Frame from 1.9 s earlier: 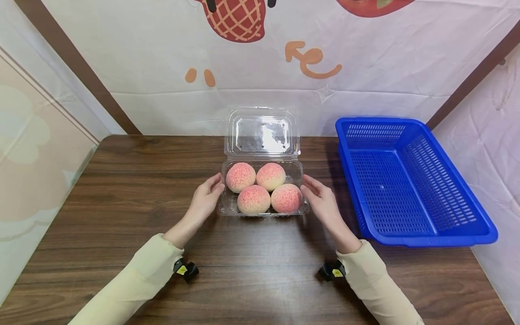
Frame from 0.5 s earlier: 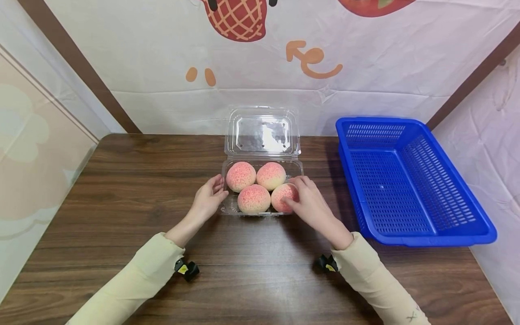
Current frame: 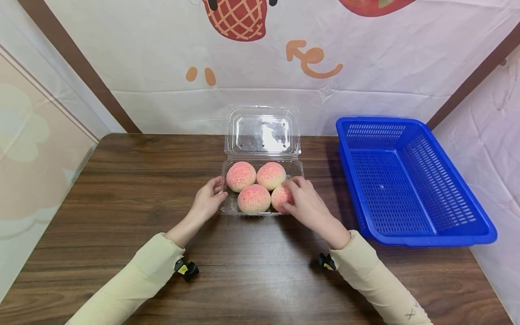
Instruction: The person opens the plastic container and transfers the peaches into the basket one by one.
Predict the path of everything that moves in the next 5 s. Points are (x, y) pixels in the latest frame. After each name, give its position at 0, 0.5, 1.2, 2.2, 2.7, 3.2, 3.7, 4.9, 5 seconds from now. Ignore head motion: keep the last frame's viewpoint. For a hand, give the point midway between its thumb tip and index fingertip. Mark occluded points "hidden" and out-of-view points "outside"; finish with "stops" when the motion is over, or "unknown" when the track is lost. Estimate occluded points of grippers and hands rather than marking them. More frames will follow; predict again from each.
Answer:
pink and yellow peach: (284, 199) (283, 198) (283, 199) (283, 198) (283, 197) (283, 192) (281, 184) (281, 164) (280, 163)
right hand: (271, 194) (268, 196) (264, 198) (265, 198) (265, 198) (264, 194) (262, 187) (260, 167) (260, 167)

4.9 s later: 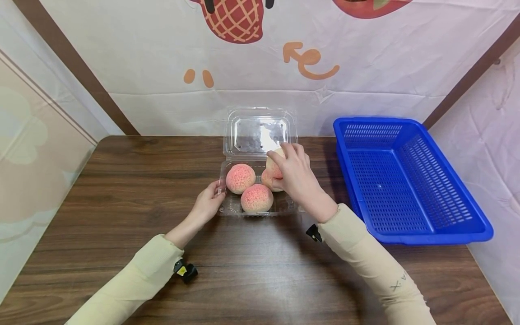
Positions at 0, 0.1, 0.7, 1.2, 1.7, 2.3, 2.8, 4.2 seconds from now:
pink and yellow peach: (279, 164) (279, 163) (280, 154) (283, 149) (287, 145) (296, 138) (306, 134) (329, 129)
right hand: (258, 168) (259, 168) (259, 159) (262, 156) (266, 151) (278, 144) (285, 142) (310, 136)

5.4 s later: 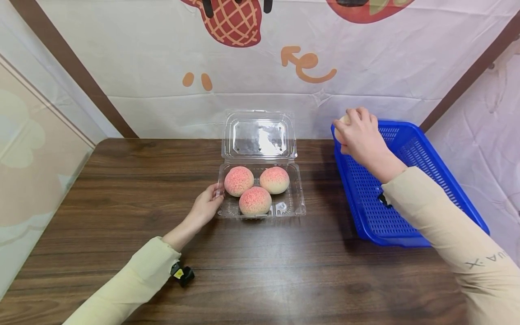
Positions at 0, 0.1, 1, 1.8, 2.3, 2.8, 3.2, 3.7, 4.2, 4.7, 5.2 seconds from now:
pink and yellow peach: (348, 131) (349, 131) (359, 133) (360, 142) (358, 146) (357, 151) (357, 155) (357, 161) stops
right hand: (327, 137) (328, 137) (338, 139) (340, 145) (340, 148) (338, 152) (340, 156) (338, 162) (341, 158) (341, 158) (340, 154)

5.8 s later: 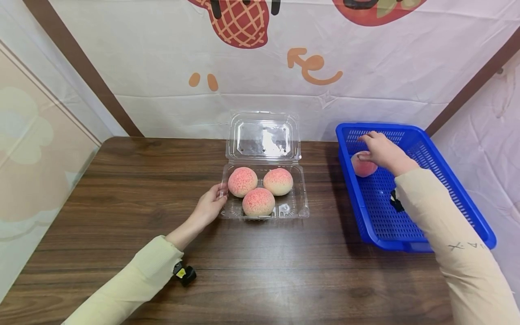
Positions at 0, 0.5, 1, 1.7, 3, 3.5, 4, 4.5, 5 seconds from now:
right hand: (348, 149) (350, 143) (350, 138) (346, 134) (326, 137) (317, 139) (309, 143) (301, 146) (293, 149)

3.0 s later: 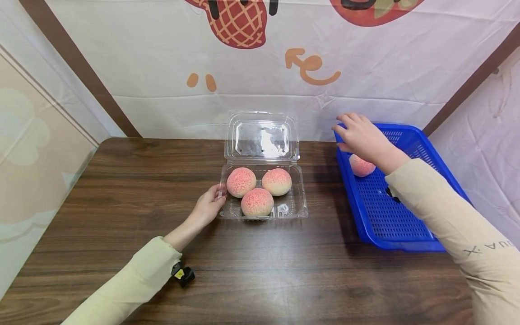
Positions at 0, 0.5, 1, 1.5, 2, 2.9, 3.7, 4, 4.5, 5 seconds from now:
right hand: (324, 138) (315, 140) (307, 143) (299, 146) (291, 150) (280, 159) (272, 166) (270, 172) (264, 177) (262, 181)

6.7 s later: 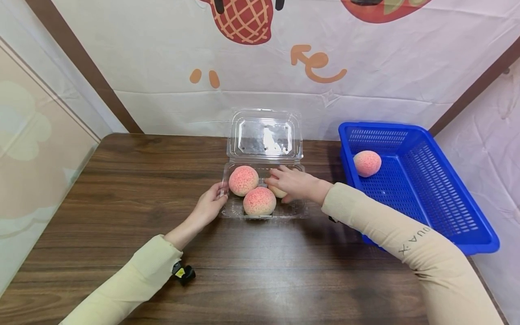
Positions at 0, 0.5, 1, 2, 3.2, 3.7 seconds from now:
pink and yellow peach: (280, 185) (281, 185) (281, 183) (282, 176) (291, 163) (295, 158)
right hand: (263, 193) (265, 194) (268, 193) (267, 182) (276, 166) (278, 162)

